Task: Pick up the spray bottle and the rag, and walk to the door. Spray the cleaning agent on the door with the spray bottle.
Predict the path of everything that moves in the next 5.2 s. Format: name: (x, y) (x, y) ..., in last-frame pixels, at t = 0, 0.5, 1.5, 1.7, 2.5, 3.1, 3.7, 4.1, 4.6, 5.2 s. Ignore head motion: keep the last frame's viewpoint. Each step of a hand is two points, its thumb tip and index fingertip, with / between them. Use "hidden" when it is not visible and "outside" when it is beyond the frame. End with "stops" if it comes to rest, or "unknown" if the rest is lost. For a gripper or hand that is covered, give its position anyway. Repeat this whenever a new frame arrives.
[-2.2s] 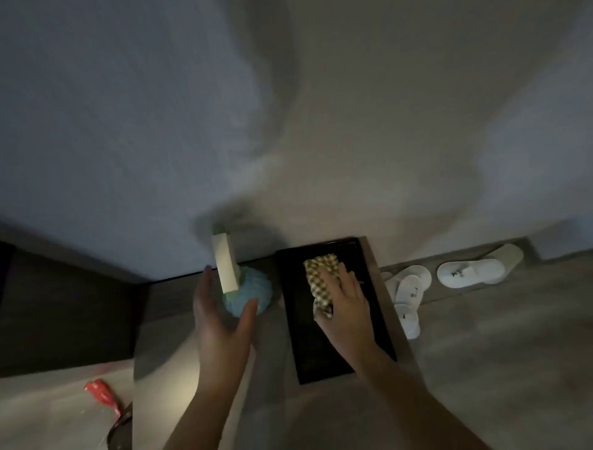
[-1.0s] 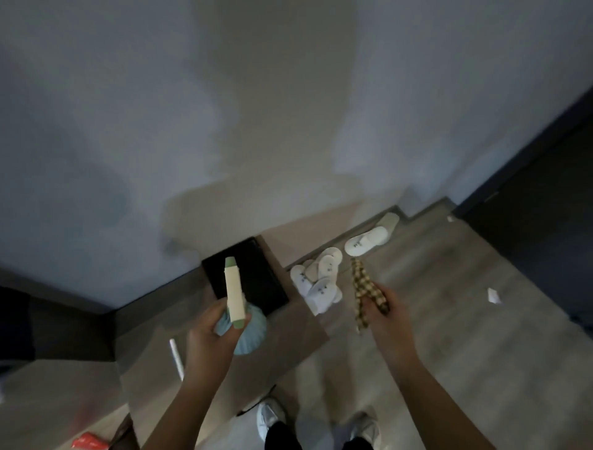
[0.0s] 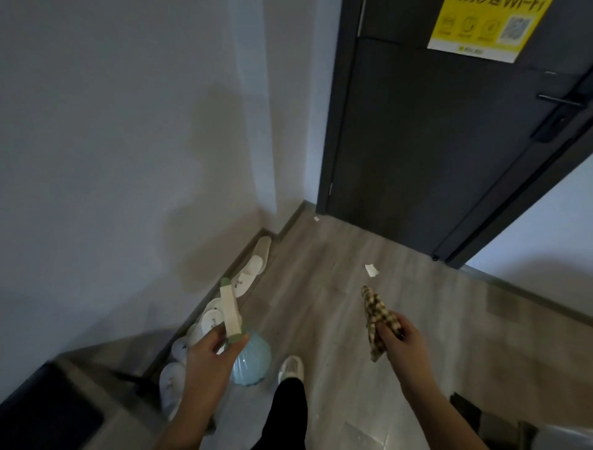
teal spray bottle: (246, 349) (288, 213) (355, 106) (371, 70) (394, 58) (410, 54) (440, 9) outside (444, 12) outside
yellow checkered rag: (379, 320) (389, 229) (404, 89) (396, 68) (405, 39) (414, 25) (397, 59) (398, 49) (390, 45) outside
left hand: (251, 339)/(243, 331) (292, 209)/(288, 200) (356, 104)/(358, 90) (373, 74)/(378, 48) (400, 43)/(400, 40) (413, 31)/(413, 28) (416, 20)/(418, 47) (428, 7)/(422, 14) (423, 26)/(425, 15) outside
right hand: (378, 325)/(375, 316) (390, 233)/(389, 223) (404, 94)/(406, 81) (396, 76)/(398, 61) (406, 52)/(407, 48) (410, 53)/(414, 45) (445, 1)/outside outside outside outside

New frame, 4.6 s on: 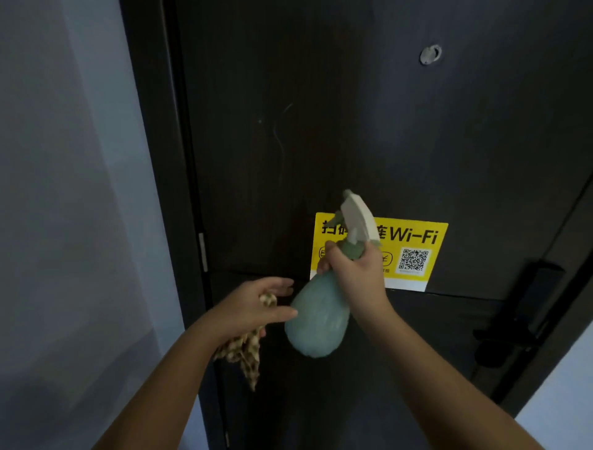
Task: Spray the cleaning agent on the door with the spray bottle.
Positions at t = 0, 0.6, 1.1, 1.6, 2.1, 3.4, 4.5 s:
teal spray bottle: (326, 299) (295, 113) (274, 20) outside outside (468, 46) (531, 75)
yellow checkered rag: (245, 349) (217, 181) (185, 55) (136, 17) (137, 18) (301, 21) (353, 49)
left hand: (296, 310)/(294, 278) (272, 148)/(273, 107) outside (220, 2)/outside (221, 1)/outside (387, 12)/outside (440, 30)/outside
right hand: (330, 242)/(329, 256) (307, 15)/(319, 3) outside outside outside outside outside

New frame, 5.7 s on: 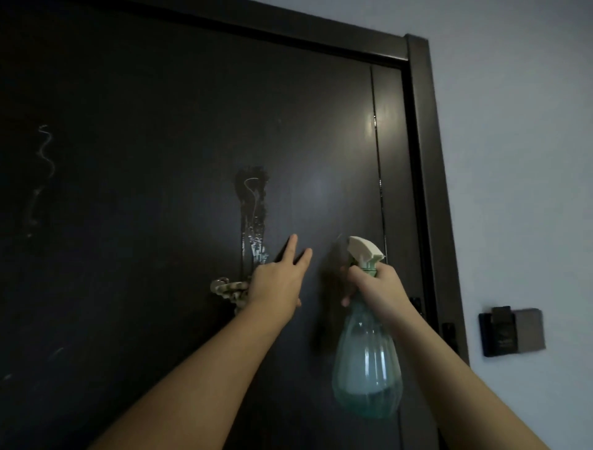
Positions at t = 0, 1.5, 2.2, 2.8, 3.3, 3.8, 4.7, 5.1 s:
teal spray bottle: (367, 350) outside outside outside outside outside outside outside
yellow checkered rag: (233, 292) (224, 371) outside outside outside outside outside outside
left hand: (299, 295)/(310, 241) (288, 357)/(305, 306) outside outside outside outside outside outside
right hand: (348, 274)/(345, 282) (357, 384)/(356, 395) outside outside/(4, 434) outside outside (1, 441)/(1, 445) outside

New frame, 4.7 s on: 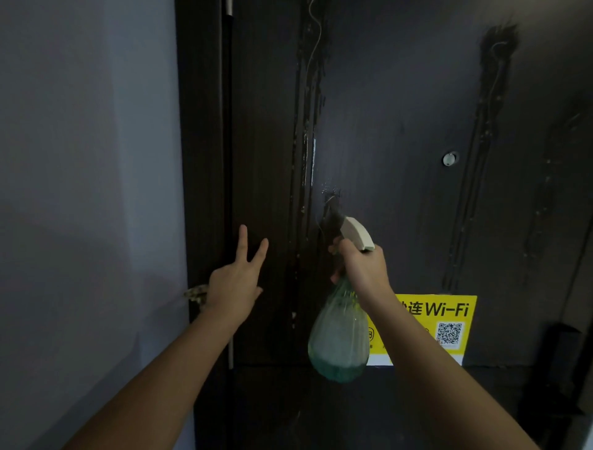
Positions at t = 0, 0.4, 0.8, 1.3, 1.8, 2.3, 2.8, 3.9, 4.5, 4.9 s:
teal spray bottle: (341, 321) (344, 339) (347, 352) (345, 405) outside outside outside outside outside outside
yellow checkered rag: (197, 295) (195, 298) (195, 306) (194, 350) (198, 428) outside outside outside outside outside
left hand: (261, 284)/(268, 236) (248, 281)/(266, 236) (248, 289)/(265, 246) (247, 328)/(262, 288) (250, 410)/(260, 367) outside/(260, 415) outside/(257, 435) outside outside outside
right hand: (340, 244)/(334, 247) (327, 263)/(327, 263) (333, 276)/(331, 276) (329, 322)/(330, 318) (331, 408)/(327, 397) outside outside outside outside outside

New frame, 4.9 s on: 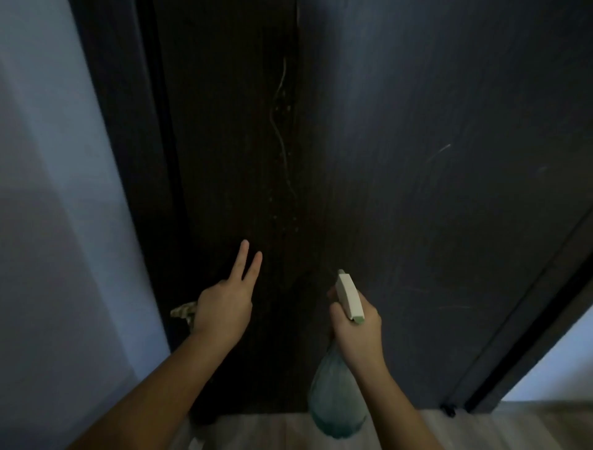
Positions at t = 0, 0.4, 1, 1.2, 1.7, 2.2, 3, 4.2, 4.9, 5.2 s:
teal spray bottle: (337, 382) (425, 287) (451, 310) (452, 296) (442, 274) (437, 310) (468, 313) (523, 363) (481, 425) (431, 416)
yellow checkered rag: (185, 313) (283, 230) (289, 225) (288, 225) (286, 225) (286, 225) (292, 225) (300, 272) (290, 309) (262, 338)
left hand: (245, 293)/(258, 250) (336, 219)/(370, 177) (334, 213)/(377, 175) (335, 214)/(376, 176) (333, 214)/(375, 176) (331, 215)/(374, 176) (345, 216)/(376, 174) (344, 259)/(365, 214) (337, 299)/(351, 259) (309, 326)/(325, 289)
right hand: (334, 304)/(328, 297) (437, 209)/(431, 212) (433, 227)/(435, 228) (449, 215)/(448, 219) (451, 197)/(444, 202) (426, 229)/(422, 227) (459, 230)/(454, 225) (539, 286)/(534, 291) (482, 347)/(476, 347) (412, 342)/(410, 336)

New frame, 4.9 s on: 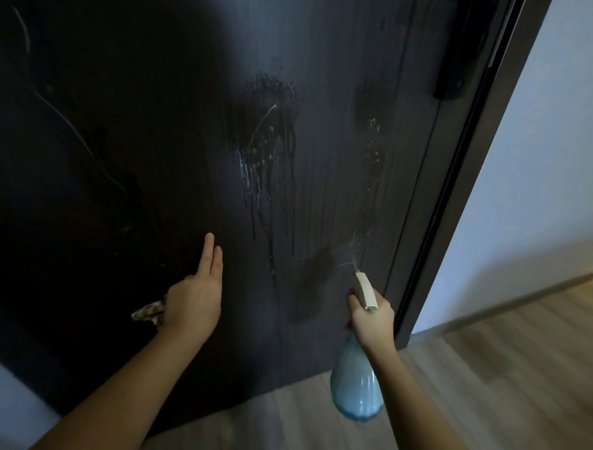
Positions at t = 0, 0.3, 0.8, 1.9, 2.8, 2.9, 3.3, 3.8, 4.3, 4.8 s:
teal spray bottle: (356, 369) (310, 377) (236, 373) (308, 366) (342, 368) (341, 373) (336, 389) (320, 395) (222, 402) outside
yellow checkered rag: (151, 313) (121, 354) (99, 354) (173, 331) (177, 336) (177, 338) (178, 339) (167, 351) (153, 440) outside
left hand: (211, 288)/(218, 243) (184, 325)/(197, 281) (160, 323)/(182, 280) (217, 311)/(241, 281) (218, 316)/(241, 281) (219, 317)/(240, 282) (221, 316)/(241, 281) (213, 330)/(231, 289) (193, 389)/(195, 367) outside
right hand: (353, 298)/(349, 299) (288, 311)/(288, 305) (214, 304)/(211, 302) (301, 297)/(300, 303) (347, 302)/(346, 309) (346, 307)/(345, 313) (328, 320)/(324, 321) (305, 335)/(299, 327) (207, 359)/(206, 339) outside

